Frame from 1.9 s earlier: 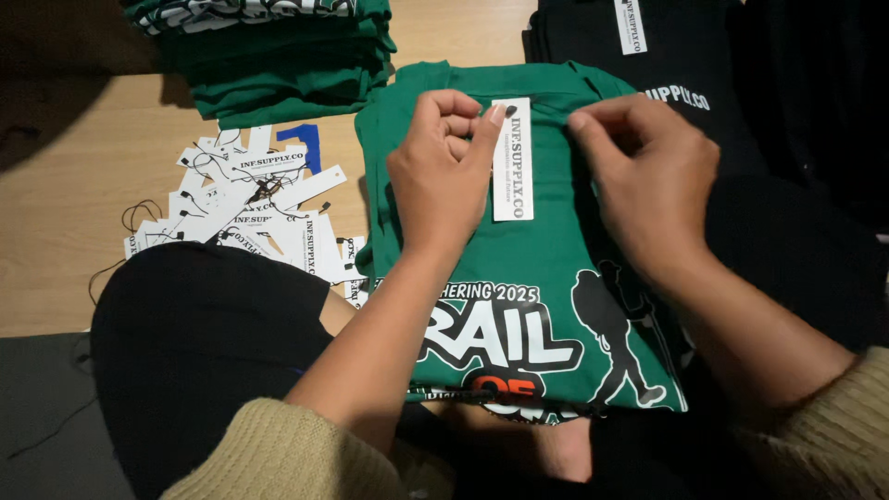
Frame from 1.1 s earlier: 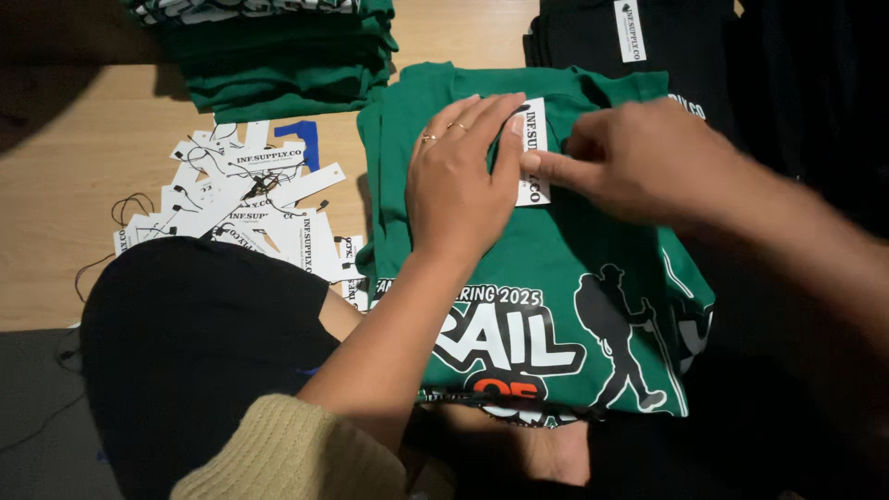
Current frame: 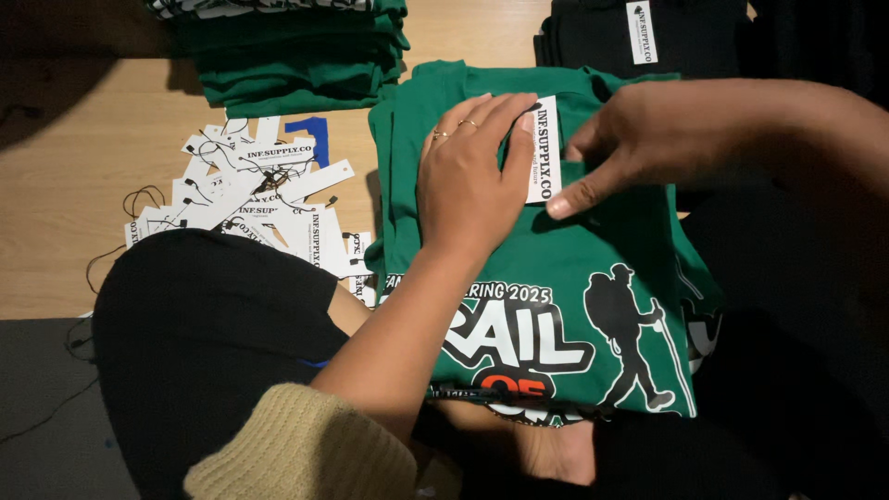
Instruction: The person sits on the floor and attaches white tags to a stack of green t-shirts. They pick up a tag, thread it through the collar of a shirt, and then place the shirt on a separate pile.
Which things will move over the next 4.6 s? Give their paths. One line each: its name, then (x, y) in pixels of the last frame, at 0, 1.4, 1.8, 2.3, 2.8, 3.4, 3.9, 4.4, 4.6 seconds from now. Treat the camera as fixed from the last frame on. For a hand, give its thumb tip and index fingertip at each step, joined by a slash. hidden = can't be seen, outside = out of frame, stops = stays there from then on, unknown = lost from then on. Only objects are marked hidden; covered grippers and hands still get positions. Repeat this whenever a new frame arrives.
green printed t-shirt: (539, 247) (539, 247) (539, 247) (539, 247) (539, 247) (534, 244) (538, 233) (540, 226) (543, 225)
left hand: (524, 124)/(532, 98) (536, 127)/(535, 102) (548, 126)/(517, 66) (516, 126)/(478, 81) (421, 146)/(389, 105) (429, 92)/(396, 101) (424, 69)/(414, 60) (428, 74)/(422, 69) (438, 78)/(417, 33)
right hand: (556, 217)/(593, 210) (585, 132)/(588, 85) (580, 90)/(562, 72) (574, 94)/(543, 70) (649, 128)/(658, 112) (649, 120)/(689, 80) (654, 81)/(659, 61) (686, 47)/(702, 14) (697, 45)/(702, 3)

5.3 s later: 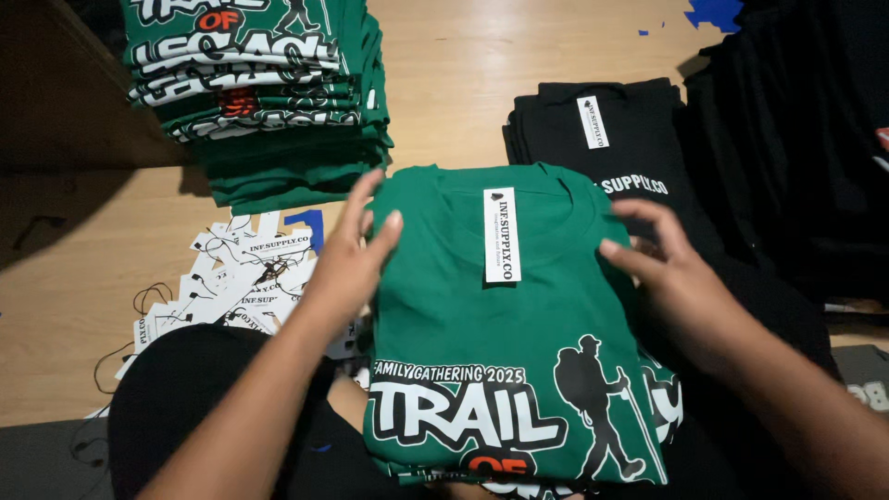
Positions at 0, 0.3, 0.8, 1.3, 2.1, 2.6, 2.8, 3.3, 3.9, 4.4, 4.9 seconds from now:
green printed t-shirt: (507, 331) (519, 293) (647, 163) (635, 180) (628, 165) stops
white hang tag: (500, 235) (512, 208) (636, 107) (627, 129) (621, 122) stops
left hand: (397, 217)/(376, 172) (416, 206)/(430, 166) (569, 128)/(569, 71) (578, 149)/(558, 121) (491, 232)/(483, 191) (476, 241)/(471, 195) (363, 223)/(347, 187) (279, 277)/(294, 270) (287, 252)/(304, 250) (376, 204)/(390, 210) (495, 176)/(489, 181)
right hand: (606, 252)/(618, 210) (620, 236)/(621, 172) (730, 122)/(716, 73) (676, 152)/(682, 109) (502, 231)/(488, 195) (490, 237)/(486, 199) (488, 234)/(484, 197) (486, 235)/(482, 197) (486, 233)/(482, 196) (488, 232)/(486, 196) (513, 189)/(515, 176)

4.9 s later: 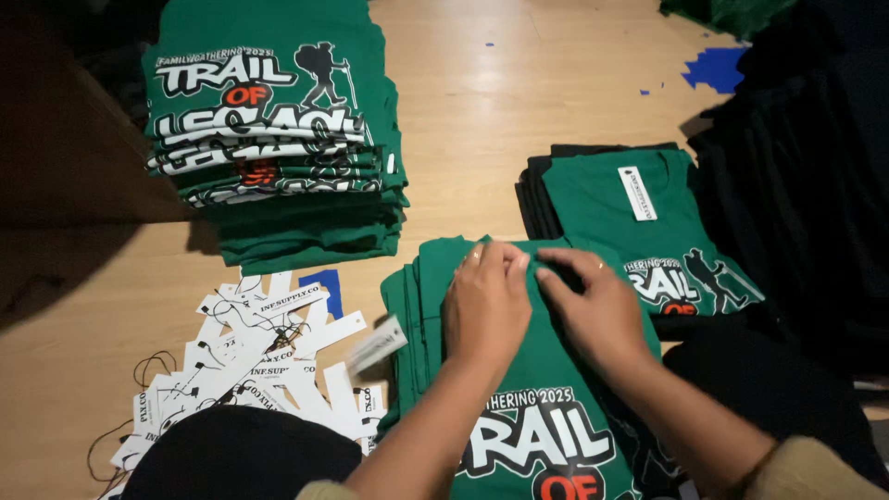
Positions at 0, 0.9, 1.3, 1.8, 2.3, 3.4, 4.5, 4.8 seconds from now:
white hang tag: (376, 346) (389, 343) (390, 342) (389, 341) (390, 340) (389, 340) (387, 342) (394, 295)
left hand: (522, 261)/(515, 266) (509, 248)/(501, 252) (513, 254)/(506, 259) (517, 257)/(511, 260) (524, 255)/(522, 255) (520, 262)/(527, 255) (518, 265)/(516, 264) (513, 265)/(511, 266)
right hand: (539, 273)/(539, 257) (531, 256)/(528, 250) (528, 263)/(531, 255) (530, 261)/(530, 251) (534, 257)/(534, 249) (530, 261)/(530, 255) (548, 253)/(546, 253) (583, 229)/(580, 230)

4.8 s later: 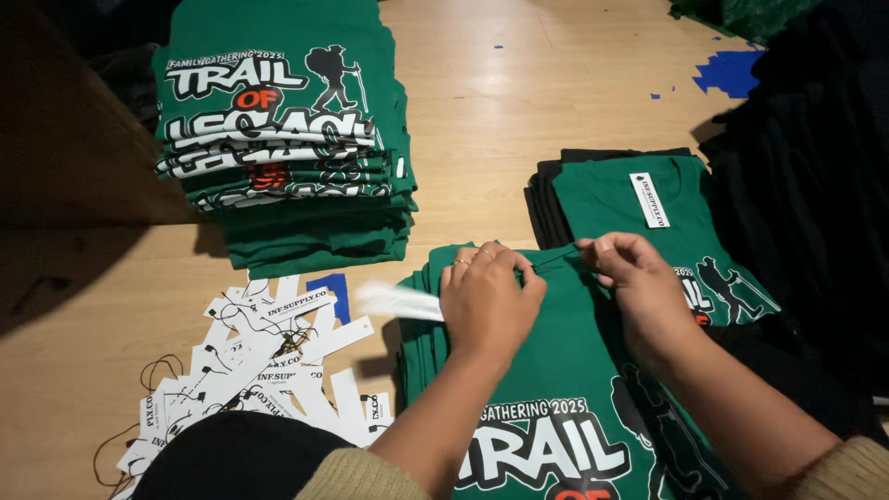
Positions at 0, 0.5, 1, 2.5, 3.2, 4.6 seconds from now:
white hang tag: (403, 303) (520, 306) (563, 314) (557, 319) stops
left hand: (524, 275)/(522, 276) (530, 281)/(498, 258) (525, 288)/(533, 276) (549, 319)/(535, 292) (547, 318)/(535, 295) (545, 323)/(533, 278)
right hand: (596, 239)/(593, 239) (597, 261)/(596, 263) (587, 301)/(577, 292) (576, 277)/(599, 289) (579, 314)/(594, 320) (551, 272)/(554, 276)

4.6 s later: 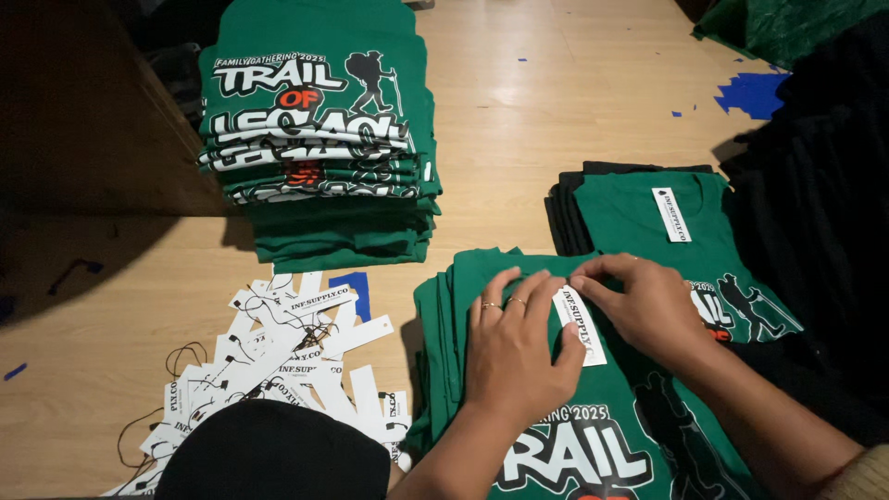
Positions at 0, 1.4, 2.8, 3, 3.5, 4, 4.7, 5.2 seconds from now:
green printed t-shirt: (572, 397) (579, 399) (501, 366) (502, 364) (498, 359) (499, 360) (501, 350) (502, 365)
white hang tag: (578, 324) (579, 316) (483, 265) (484, 263) (484, 264) (483, 264) (476, 269) (471, 263)
left hand: (571, 327)/(560, 283) (499, 317)/(425, 333) (399, 281)/(381, 289) (407, 260)/(372, 279) (404, 249)/(382, 239) (408, 234)/(395, 223) (415, 221)/(390, 188) (400, 275)/(384, 234)
right hand: (575, 278)/(577, 283) (643, 311)/(668, 302) (582, 282)/(590, 262) (563, 267)/(595, 261) (553, 246)/(577, 229) (544, 220)/(549, 201) (587, 191)/(582, 178) (565, 270)/(569, 229)

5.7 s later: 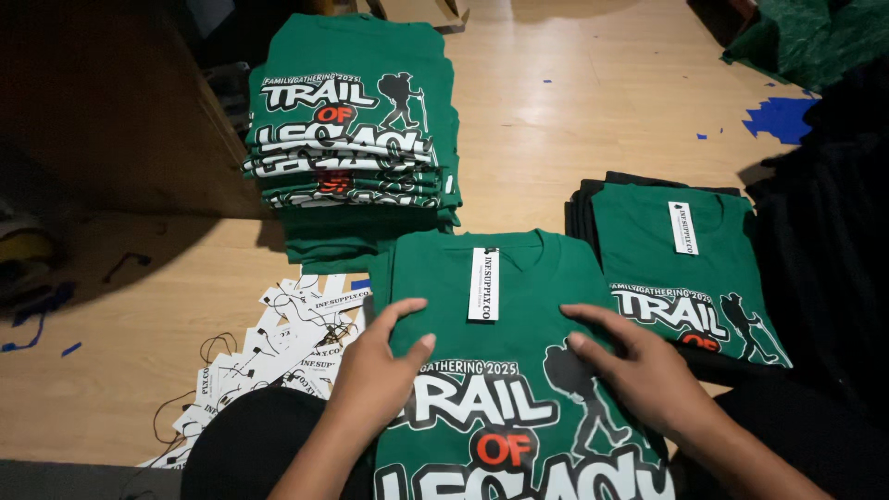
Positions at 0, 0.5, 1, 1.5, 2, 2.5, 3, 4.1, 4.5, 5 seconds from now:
left hand: (427, 340)/(426, 305) (506, 345)/(494, 261) (493, 300)/(478, 259) (480, 298)/(479, 267) (497, 304)/(490, 267) (500, 306)/(490, 268) (486, 300)/(496, 270) (415, 307)/(392, 284) (417, 282)/(392, 282) (415, 251)/(404, 239)
right hand: (574, 340)/(562, 311) (531, 309)/(516, 269) (518, 305)/(513, 263) (518, 260)/(520, 259) (505, 296)/(504, 283) (499, 303)/(520, 313) (507, 318)/(535, 306) (579, 310)/(599, 287) (581, 295)/(608, 272) (570, 258)/(585, 249)

